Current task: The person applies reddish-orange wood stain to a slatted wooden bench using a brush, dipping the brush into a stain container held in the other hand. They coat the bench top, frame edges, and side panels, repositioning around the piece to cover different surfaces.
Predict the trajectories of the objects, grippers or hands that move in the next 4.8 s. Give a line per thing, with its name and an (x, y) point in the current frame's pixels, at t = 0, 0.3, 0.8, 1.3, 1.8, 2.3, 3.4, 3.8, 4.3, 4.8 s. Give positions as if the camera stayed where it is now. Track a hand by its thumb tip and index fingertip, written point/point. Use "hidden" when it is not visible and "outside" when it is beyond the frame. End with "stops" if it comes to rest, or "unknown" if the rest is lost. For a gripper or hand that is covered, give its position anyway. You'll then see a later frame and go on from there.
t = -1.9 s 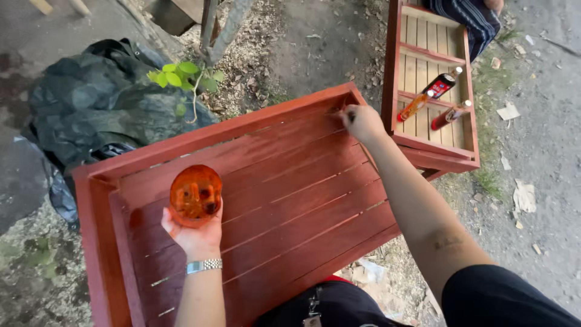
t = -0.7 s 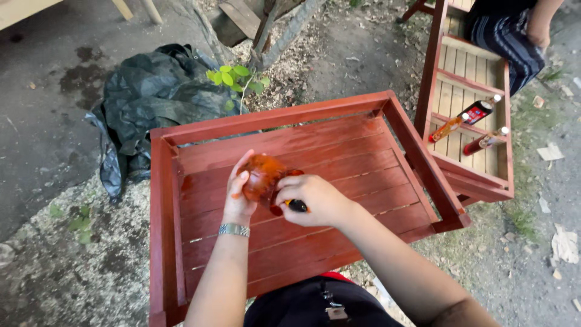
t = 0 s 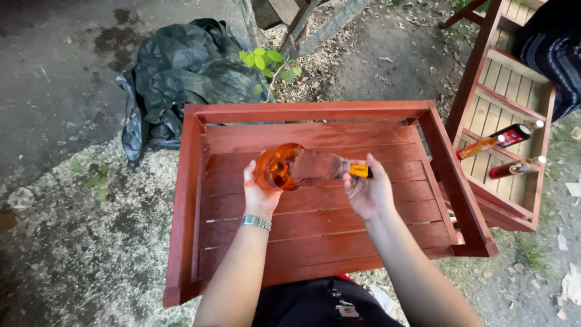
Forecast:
orange-stained plastic container: (278, 168) (278, 170) (272, 161) (224, 192) (246, 179) (226, 165) (242, 159) (250, 153) (252, 156) (243, 164)
paintbrush with yellow and black handle: (334, 167) (330, 173) (353, 158) (230, 146) (405, 135) (299, 145) (382, 148) (351, 144) (298, 144) (353, 143)
left hand: (252, 162)/(268, 151) (251, 165)/(268, 154) (245, 164)/(260, 152) (191, 204)/(207, 181) (215, 186)/(229, 170) (196, 175)/(209, 155) (213, 168)/(226, 150) (220, 161)/(234, 142) (223, 163)/(237, 145) (215, 172)/(226, 155)
right hand: (372, 156)/(354, 163) (364, 166)/(347, 166) (385, 160)/(370, 159) (228, 150)/(231, 148) (399, 125)/(403, 135) (300, 140)/(297, 142) (372, 151)/(380, 155) (350, 157)/(346, 153) (296, 161)/(298, 158) (348, 143)/(349, 145)

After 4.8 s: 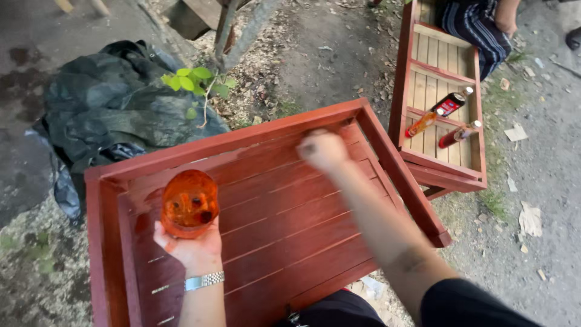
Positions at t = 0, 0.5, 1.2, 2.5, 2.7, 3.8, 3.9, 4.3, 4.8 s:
orange-stained plastic container: (190, 203) (208, 186) (197, 196) (232, 190) (222, 193) (212, 192) (215, 193) (225, 184) (205, 198)
paintbrush with yellow and black handle: (306, 147) (344, 137) (339, 142) (350, 151) (341, 145) (344, 144) (335, 150) (362, 144) (344, 118)
left hand: (156, 224)/(169, 198) (174, 203)/(188, 176) (163, 215)/(178, 187) (199, 200)/(212, 179) (190, 204)/(204, 183) (178, 206)/(193, 182) (182, 204)/(197, 183) (191, 194)/(207, 173) (169, 211)/(187, 186)
right hand: (300, 149)/(302, 150) (334, 146)/(336, 146) (331, 152)/(334, 155) (349, 155)/(360, 141) (339, 157)/(350, 138) (342, 145)/(352, 139) (332, 151)/(338, 147) (357, 147)/(363, 145) (336, 121)/(337, 123)

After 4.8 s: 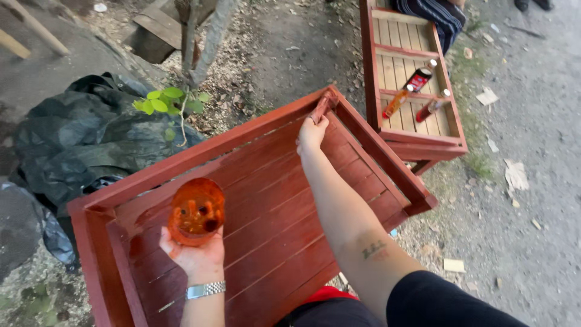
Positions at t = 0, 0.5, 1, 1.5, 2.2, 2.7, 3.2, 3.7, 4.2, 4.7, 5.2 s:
orange-stained plastic container: (197, 212) (211, 204) (204, 207) (185, 235) (179, 250) (199, 235) (195, 236) (190, 234) (200, 217) (198, 210) (187, 234)
paintbrush with yellow and black handle: (320, 111) (364, 170) (358, 136) (274, 143) (238, 155) (264, 142) (254, 147) (218, 184) (278, 156) (307, 142) (304, 136)
left hand: (163, 230)/(177, 204) (178, 218)/(193, 194) (168, 226)/(184, 200) (152, 264)/(163, 236) (146, 283)/(157, 249) (166, 263)/(178, 234) (162, 263)/(174, 234) (158, 262)/(170, 232) (166, 241)/(178, 214) (167, 236)/(177, 210) (159, 266)/(166, 235)
right hand: (312, 114)/(314, 117) (352, 175)/(362, 175) (353, 140)/(358, 140) (280, 153)/(282, 155) (248, 166)/(251, 165) (270, 147)/(269, 145) (265, 151)/(258, 142) (223, 187)/(230, 185) (292, 162)/(294, 166) (321, 146)/(315, 136) (294, 138)/(306, 137)

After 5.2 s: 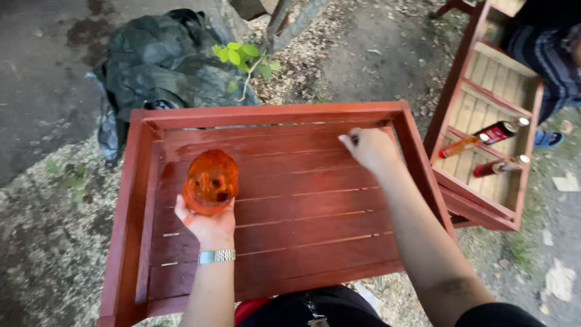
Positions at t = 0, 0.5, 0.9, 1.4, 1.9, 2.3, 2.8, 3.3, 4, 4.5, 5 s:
orange-stained plastic container: (211, 182) (196, 184) (211, 174) (202, 174) (198, 178) (201, 175) (223, 179) (233, 177) (226, 186) (234, 186) (227, 180)
paintbrush with yellow and black handle: (352, 141) (247, 162) (354, 142) (309, 141) (278, 144) (307, 141) (298, 160) (269, 200) (250, 213) (247, 213) (268, 164)
left hand: (178, 197)/(193, 175) (163, 201)/(178, 173) (176, 188)/(192, 167) (169, 189)/(185, 166) (163, 193)/(179, 171) (165, 190)/(182, 168) (184, 175)/(202, 152) (202, 174)/(205, 149) (194, 182)/(203, 157) (210, 181)/(215, 160) (195, 176)/(209, 158)
right hand: (341, 138)/(353, 143) (253, 171)/(244, 161) (357, 147)/(352, 146) (308, 148)/(307, 150) (279, 150)/(283, 150) (307, 137)/(304, 137) (297, 158)/(301, 158) (288, 218)/(279, 208) (260, 235)/(252, 229) (251, 224)/(241, 221) (292, 150)/(287, 157)

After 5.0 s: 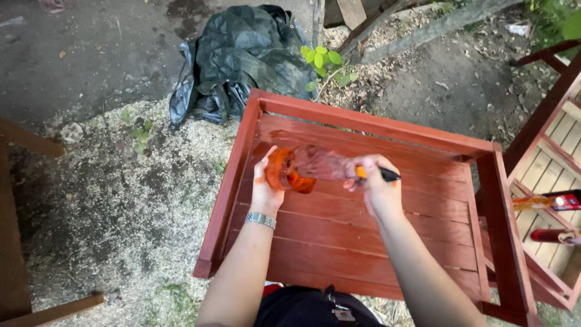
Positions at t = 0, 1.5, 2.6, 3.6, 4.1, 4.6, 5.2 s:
orange-stained plastic container: (288, 171) (280, 204) (281, 199) (274, 200) (277, 200) (274, 204) (272, 205)
paintbrush with yellow and black handle: (340, 167) (282, 142) (301, 143) (287, 148) (318, 144) (296, 132) (277, 116)
left hand: (263, 160)/(276, 147) (247, 203)/(265, 188) (249, 196)/(265, 184) (243, 200)/(260, 185) (245, 201)/(261, 185) (241, 204)/(258, 188) (238, 207)/(256, 190)
right hand: (368, 160)/(359, 166) (281, 148)/(278, 145) (302, 152)/(305, 152) (291, 160)/(286, 156) (328, 152)/(321, 147) (293, 131)/(294, 134) (279, 115)/(279, 119)

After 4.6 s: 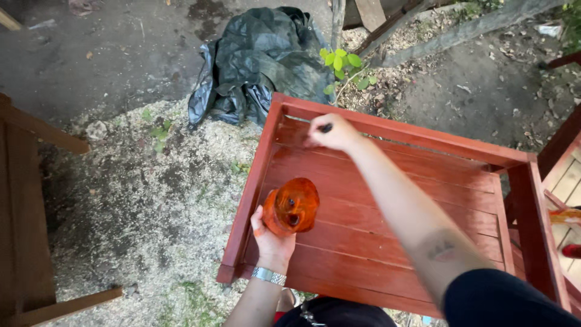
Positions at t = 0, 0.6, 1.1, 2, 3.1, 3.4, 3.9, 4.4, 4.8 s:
orange-stained plastic container: (291, 207) (289, 208) (285, 211) (294, 200) (301, 198) (285, 200) (298, 198) (303, 199) (286, 199)
paintbrush with yellow and black handle: (314, 135) (295, 119) (287, 133) (359, 152) (391, 166) (299, 148) (358, 150) (429, 167) (307, 143)
left hand: (259, 207)/(275, 191) (256, 210)/(273, 192) (253, 212)/(270, 195) (263, 202)/(279, 187) (270, 194)/(289, 181) (254, 198)/(274, 184) (267, 194)/(286, 181) (273, 194)/(291, 183) (257, 198)/(276, 186)
right hand: (311, 134)/(312, 137) (298, 118)/(298, 122) (287, 135)/(284, 134) (366, 148)/(363, 151) (384, 162)/(389, 167) (294, 150)/(298, 149) (356, 145)/(358, 146) (426, 159)/(429, 166) (303, 141)/(307, 139)

